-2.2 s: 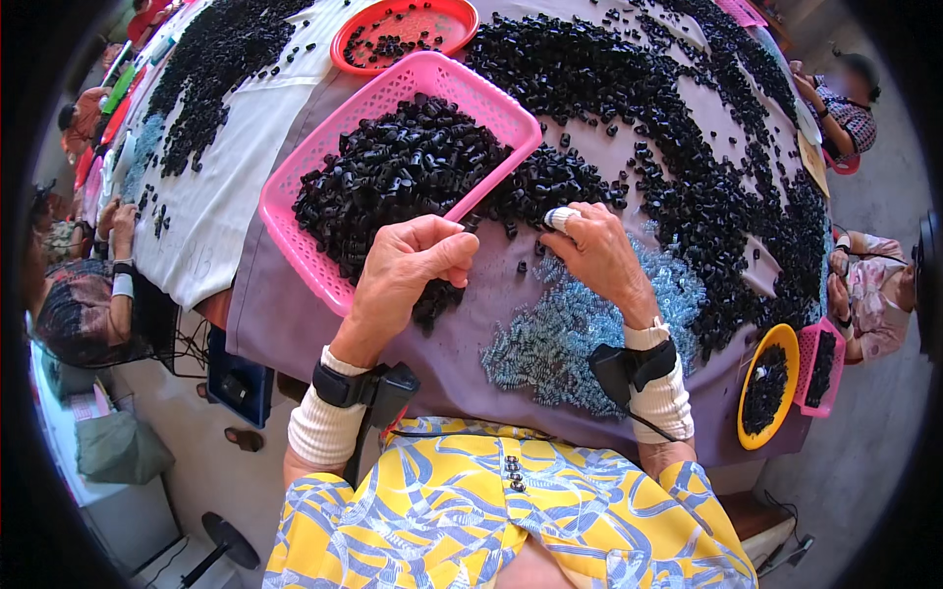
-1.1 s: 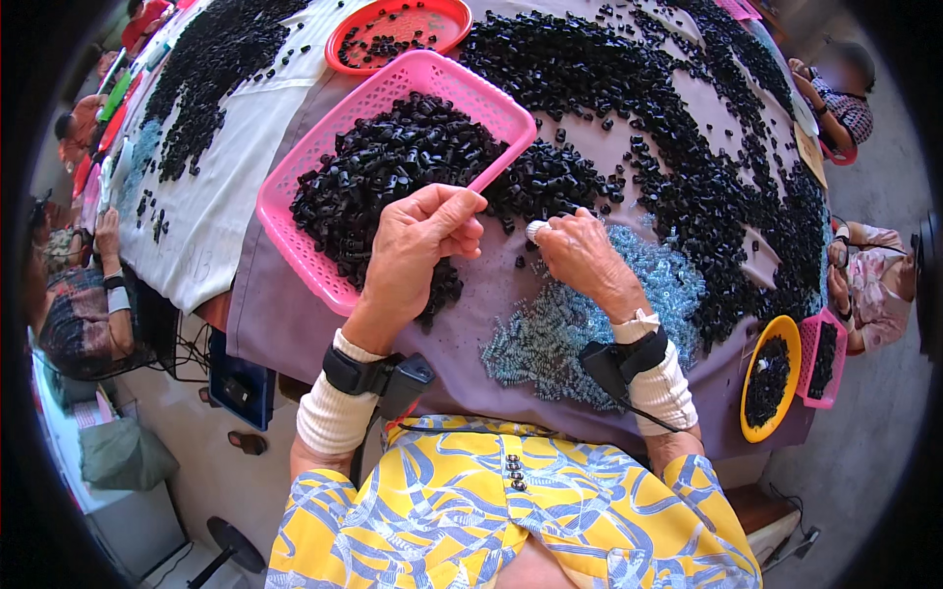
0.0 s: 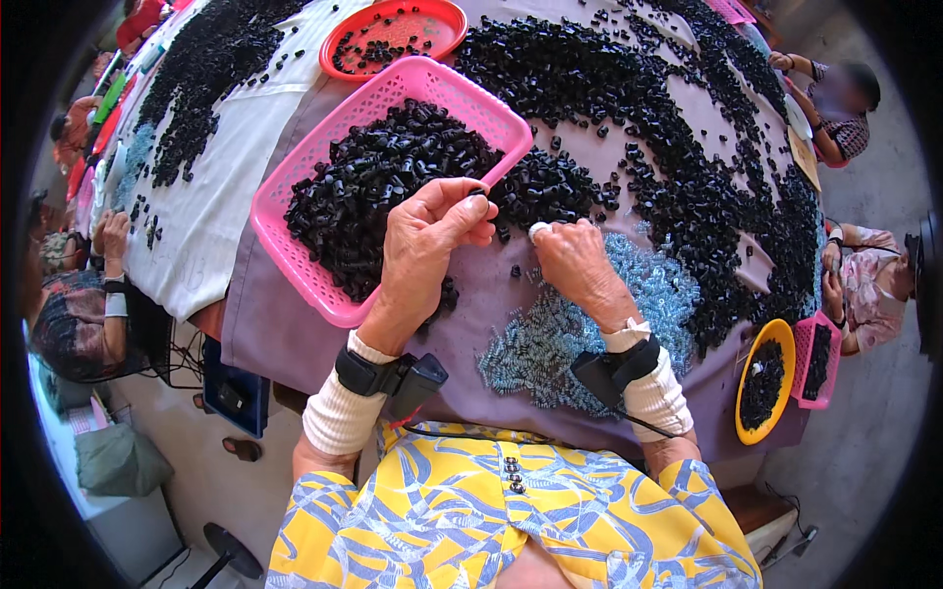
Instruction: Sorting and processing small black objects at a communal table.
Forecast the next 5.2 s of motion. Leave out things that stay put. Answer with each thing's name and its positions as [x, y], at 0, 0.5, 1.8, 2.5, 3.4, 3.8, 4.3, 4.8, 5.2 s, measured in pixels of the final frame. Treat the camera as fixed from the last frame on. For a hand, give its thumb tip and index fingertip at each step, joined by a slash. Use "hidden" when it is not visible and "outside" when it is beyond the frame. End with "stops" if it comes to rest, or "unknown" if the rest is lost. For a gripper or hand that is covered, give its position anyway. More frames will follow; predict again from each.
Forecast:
small black plastic cap: [479, 193] [501, 210] [490, 196] [470, 195] [508, 193] [519, 190] [519, 190] [527, 193] [536, 194]
left hand: [475, 199]/[482, 189] [501, 223]/[505, 200] [490, 214]/[495, 192] [473, 206]/[476, 188] [510, 199]/[517, 190] [517, 197]/[524, 186] [520, 198]/[528, 186] [531, 203]/[535, 187] [538, 206]/[541, 186]
right hand: [545, 246]/[546, 248] [538, 230]/[537, 217] [519, 214]/[527, 199] [516, 274]/[519, 259] [539, 220]/[543, 211] [548, 212]/[553, 195] [546, 215]/[555, 208] [552, 217]/[563, 215] [555, 204]/[570, 200]

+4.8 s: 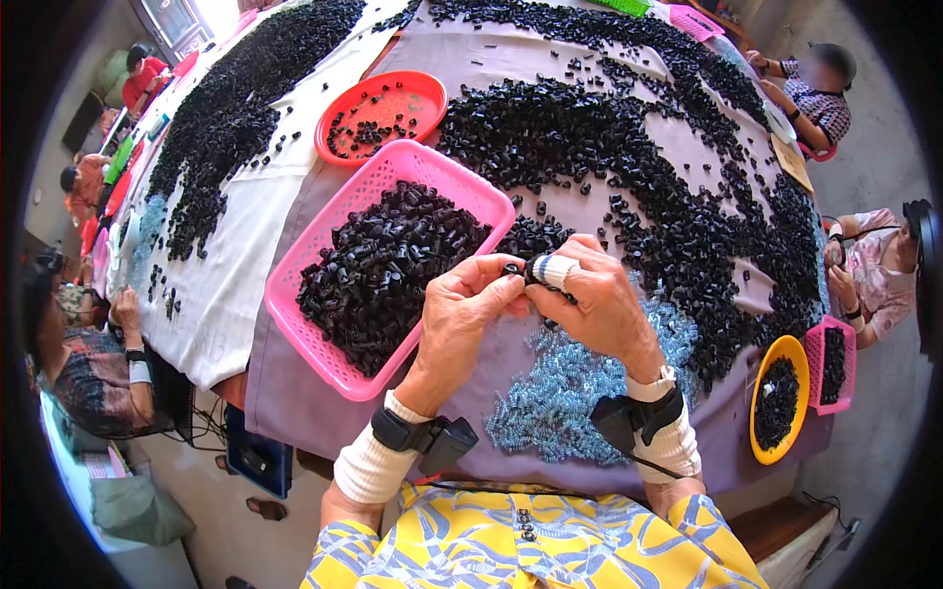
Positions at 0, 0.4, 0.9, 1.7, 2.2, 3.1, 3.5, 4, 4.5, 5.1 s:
left hand: [515, 278]/[519, 261] [522, 280]/[525, 260] [514, 285]/[521, 263] [509, 286]/[513, 260] [505, 287]/[510, 265] [501, 299]/[513, 275] [501, 293]/[510, 272] [509, 276]/[518, 268] [509, 271]/[527, 279] [502, 265]/[522, 276]
right hand: [536, 289]/[546, 286] [537, 278]/[550, 272] [531, 285]/[542, 278] [532, 281]/[534, 270] [530, 281]/[534, 275] [534, 294]/[539, 290] [526, 295]/[532, 292] [516, 287]/[532, 270] [522, 286]/[540, 271] [519, 288]/[539, 278]

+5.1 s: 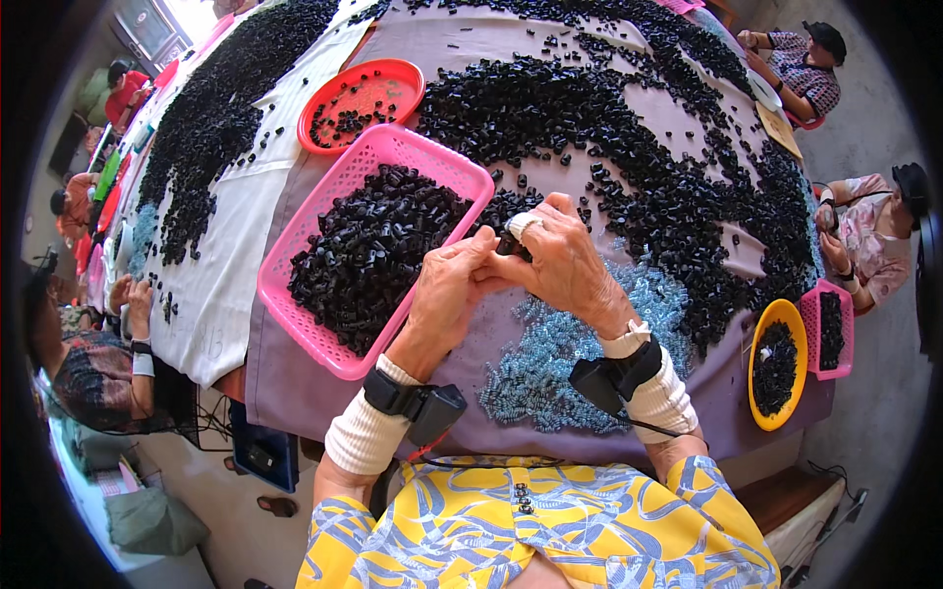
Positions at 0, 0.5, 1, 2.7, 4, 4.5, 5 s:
left hand: [482, 234]/[503, 244] [461, 230]/[482, 232] [381, 231]/[410, 234] [392, 245]/[408, 243] [258, 510]/[168, 201] [306, 520]/[220, 250] [318, 500]/[232, 275]
right hand: [501, 256]/[520, 245] [491, 257]/[512, 232] [506, 270]/[505, 266] [545, 287]/[544, 274] [530, 297]/[530, 288] stops

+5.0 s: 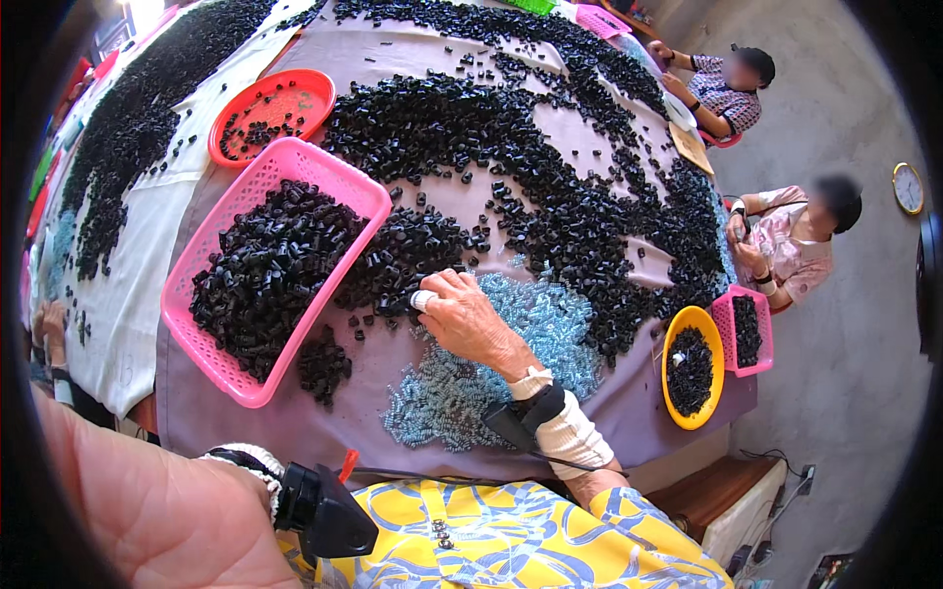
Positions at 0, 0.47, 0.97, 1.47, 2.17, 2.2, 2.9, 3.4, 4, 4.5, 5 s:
small black plastic cap: hidden hidden hidden hidden hidden hidden hidden hidden [382, 288] [349, 286] [351, 292]
left hand: [216, 544]/[100, 302] outside/[85, 449] outside/[166, 535] outside/[130, 531] unknown
right hand: [425, 317]/[422, 309] [422, 315]/[419, 312] [421, 313]/[419, 310] [425, 319]/[423, 313] [443, 306]/[445, 298] [441, 308]/[444, 303] [430, 315]/[429, 318] [412, 320]/[417, 309] [409, 297]/[412, 284] [426, 335]/[430, 329] [421, 345]/[421, 340]

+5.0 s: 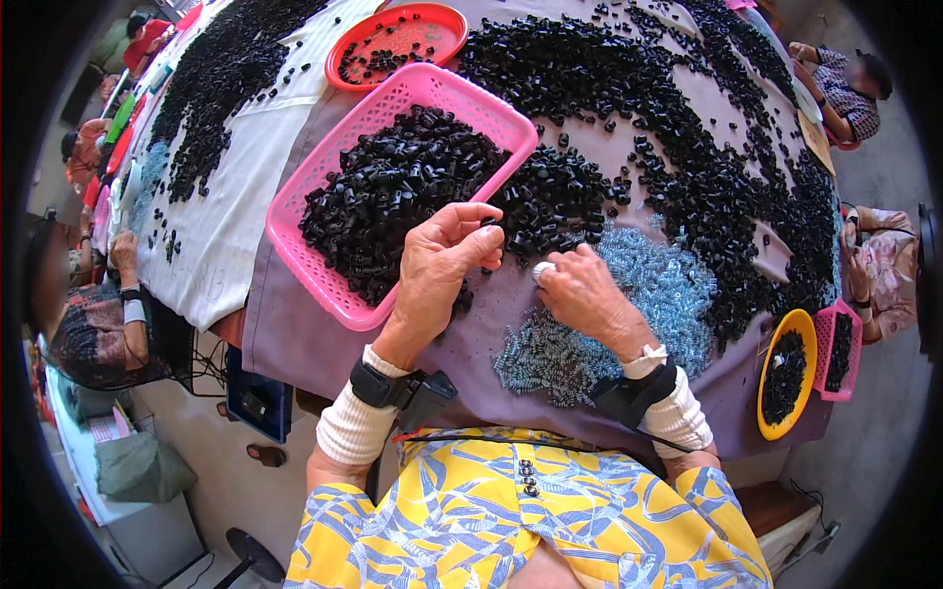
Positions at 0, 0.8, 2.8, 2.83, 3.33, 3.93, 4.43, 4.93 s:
small black plastic cap: [488, 222] [522, 242] [484, 211] [486, 212] [507, 199] [498, 182] [492, 192] [496, 189]
left hand: [492, 231]/[494, 213] [522, 254]/[525, 234] [490, 219]/[494, 203] [489, 219]/[494, 203] [514, 206]/[522, 192] [507, 193]/[513, 176] [496, 206]/[497, 182] [501, 208]/[502, 185]
right hand: [544, 289]/[545, 284] [535, 245]/[547, 235] [528, 263]/[528, 261] [527, 260]/[529, 259] [537, 222]/[548, 212] [537, 200]/[545, 189] [515, 193]/[530, 176] [517, 199]/[521, 180]

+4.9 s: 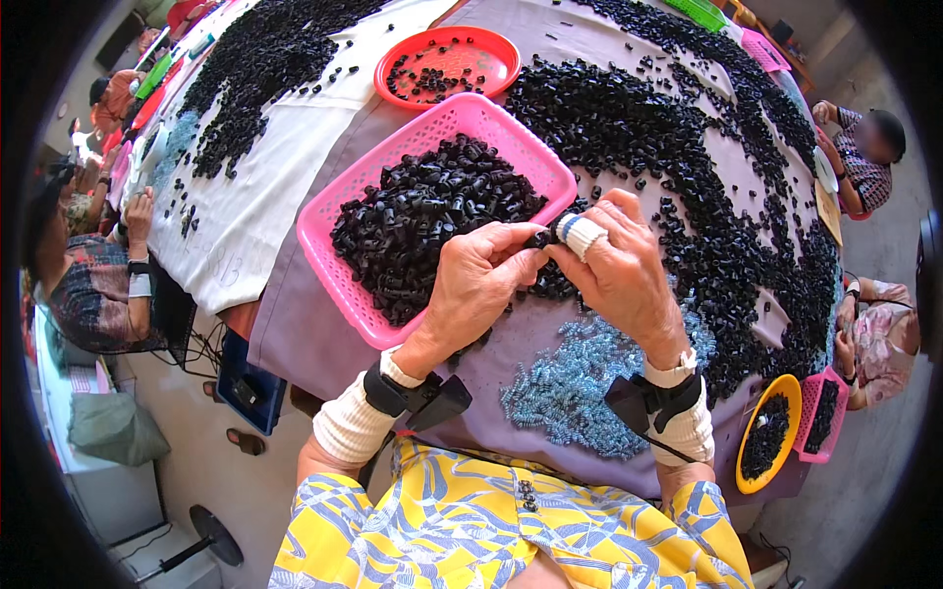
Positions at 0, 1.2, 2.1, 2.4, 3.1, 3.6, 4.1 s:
small black plastic cap: [538, 239] [537, 241] [535, 249] [536, 252] [536, 253] [540, 257] [540, 264]
left hand: [539, 257]/[543, 234] [522, 257]/[538, 234] [524, 259]/[537, 242] [525, 261]/[539, 244] [524, 257]/[533, 245] [527, 263]/[536, 250] [528, 266]/[538, 255]
right hand: [556, 252]/[564, 236] [558, 255]/[558, 241] [556, 266]/[558, 257] [554, 267]/[558, 262] [550, 269]/[553, 266] [553, 274]/[560, 278] [554, 276]/[560, 281]

